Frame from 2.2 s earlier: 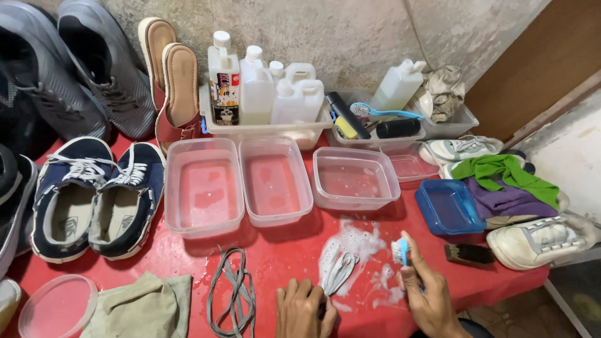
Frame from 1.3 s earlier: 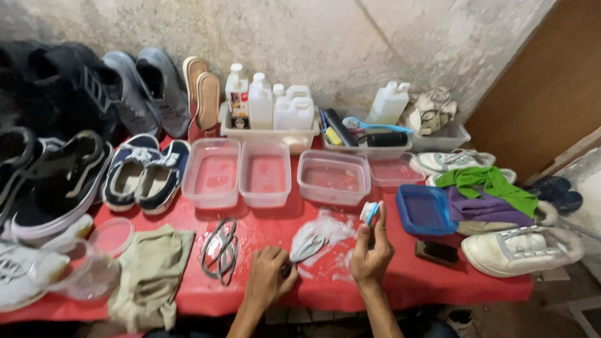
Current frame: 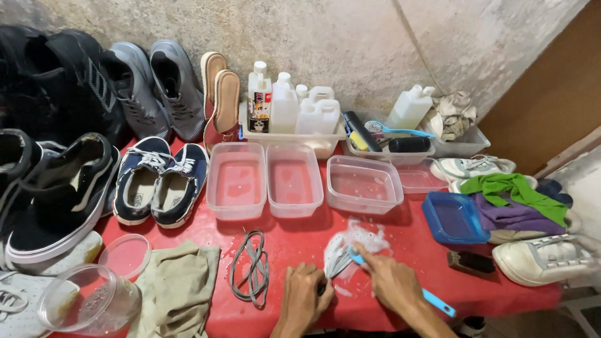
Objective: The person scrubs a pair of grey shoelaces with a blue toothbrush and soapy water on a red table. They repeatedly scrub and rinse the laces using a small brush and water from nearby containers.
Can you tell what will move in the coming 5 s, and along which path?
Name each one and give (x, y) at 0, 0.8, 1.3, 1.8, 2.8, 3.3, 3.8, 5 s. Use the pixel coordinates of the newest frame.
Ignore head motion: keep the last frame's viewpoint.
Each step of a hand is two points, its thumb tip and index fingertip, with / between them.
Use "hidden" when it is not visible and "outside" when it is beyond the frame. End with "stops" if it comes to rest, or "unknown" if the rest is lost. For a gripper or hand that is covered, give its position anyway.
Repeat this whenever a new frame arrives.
light blue long-handled scrub brush: (400, 282) (387, 292) (399, 273) (393, 272) (383, 279) (397, 268) (392, 277) (387, 286)
right hand: (365, 265)/(354, 241) (347, 285)/(337, 261) (361, 259)/(352, 237) (357, 264)/(347, 240) (345, 278)/(330, 255) (359, 257)/(350, 235) (357, 264)/(346, 240) (355, 273)/(339, 250)

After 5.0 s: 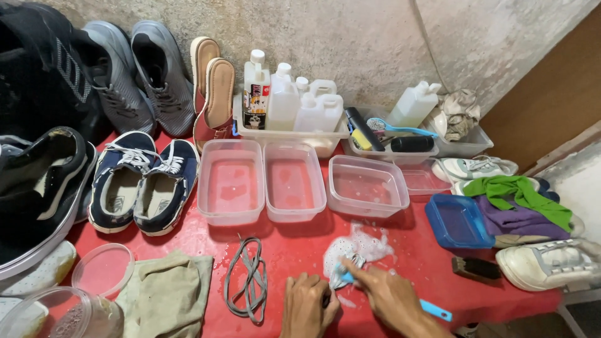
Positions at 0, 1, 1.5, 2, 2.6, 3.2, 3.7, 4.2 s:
light blue long-handled scrub brush: (394, 297) (411, 288) (390, 308) (407, 289) (408, 290) (396, 292) (405, 299) (389, 310)
left hand: (331, 293)/(324, 300) (333, 295)/(327, 301) (334, 295)/(326, 302) (334, 296)/(327, 302) (334, 296)/(327, 302) (334, 296)/(326, 292) (338, 294)/(334, 288) (337, 293)/(328, 293)
right hand: (360, 282)/(342, 257) (376, 270)/(368, 244) (349, 294)/(337, 265) (367, 270)/(361, 244) (372, 272)/(365, 245) (372, 279)/(368, 254) (361, 274)/(360, 250) (340, 284)/(332, 272)

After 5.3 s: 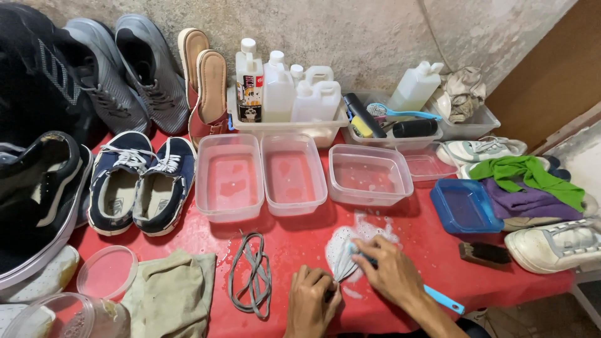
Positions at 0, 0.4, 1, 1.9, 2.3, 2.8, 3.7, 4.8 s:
light blue long-handled scrub brush: (406, 279) (406, 280) (409, 274) (403, 278) (393, 291) (399, 256) (455, 262) (513, 277)
left hand: (339, 288)/(332, 290) (339, 289)/(331, 291) (339, 290)/(331, 292) (337, 290)/(330, 291) (338, 288)/(331, 288) (338, 289)/(331, 290) (343, 288)/(335, 278) (350, 260)/(356, 251)
right hand: (353, 258)/(352, 240) (353, 258)/(352, 239) (356, 254)/(351, 238) (351, 259)/(345, 242) (342, 281)/(335, 261) (344, 251)/(338, 234) (469, 244)/(460, 220) (539, 260)/(524, 233)

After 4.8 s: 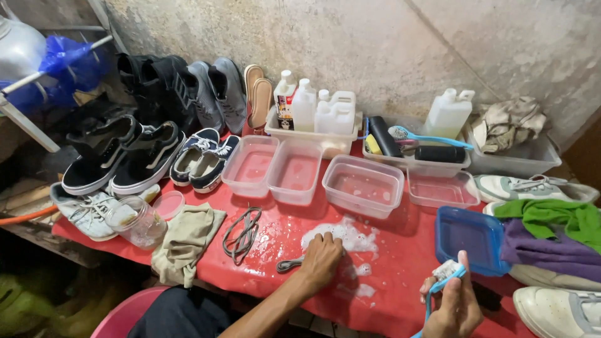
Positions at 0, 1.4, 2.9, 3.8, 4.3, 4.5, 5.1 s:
light blue long-handled scrub brush: (433, 291) (361, 271) (358, 280) (352, 274) (385, 260) (359, 265) (351, 271)
folded soapy grey shoelace: (310, 257) (321, 256) (313, 253) (317, 248) (320, 251) (317, 248) (314, 249)
left hand: (324, 254)/(333, 248) (311, 272)/(312, 251) (305, 263)/(300, 260) (307, 268)/(301, 262) (308, 269)/(299, 267) stops
right hand: (458, 277)/(466, 254) (351, 268)/(367, 246) (318, 262)/(320, 237) (309, 260)/(313, 241) (340, 240)/(344, 229) (315, 251)/(320, 244) (307, 257)/(309, 246)

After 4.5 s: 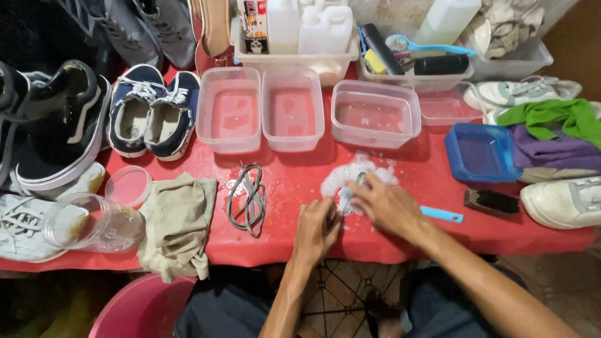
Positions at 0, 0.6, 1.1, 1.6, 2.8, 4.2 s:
light blue long-handled scrub brush: (403, 206) (396, 215) (413, 185) (399, 203) (401, 225) (401, 200)
right hand: (350, 202)/(347, 192) (344, 211)/(337, 196) (359, 178)/(356, 165) (346, 195)/(340, 184) (349, 215)/(343, 201) (348, 197)/(342, 181)

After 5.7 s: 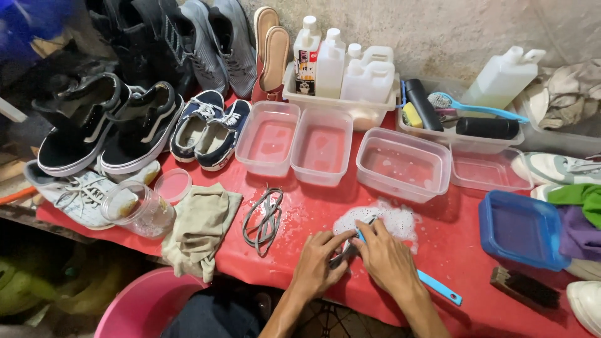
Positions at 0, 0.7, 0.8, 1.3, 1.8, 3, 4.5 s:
light blue long-handled scrub brush: (408, 268) (405, 251) (404, 250) (405, 241) (416, 238) (426, 237) (442, 247)
folded soapy grey shoelace: (347, 245) (348, 240) (347, 239) (346, 243) (349, 241) (350, 237) (362, 241)
left hand: (347, 259)/(354, 231) (345, 256)/(339, 251) (345, 255)/(336, 253) (340, 255)/(331, 252) (341, 255)/(331, 252) (340, 256)/(337, 251) (347, 254)/(345, 249)
right hand: (352, 240)/(358, 223) (349, 244)/(350, 225) (348, 246)/(346, 227) (352, 242)/(351, 231) (358, 239)/(359, 229) (366, 227)/(368, 219) (375, 232)/(381, 227)

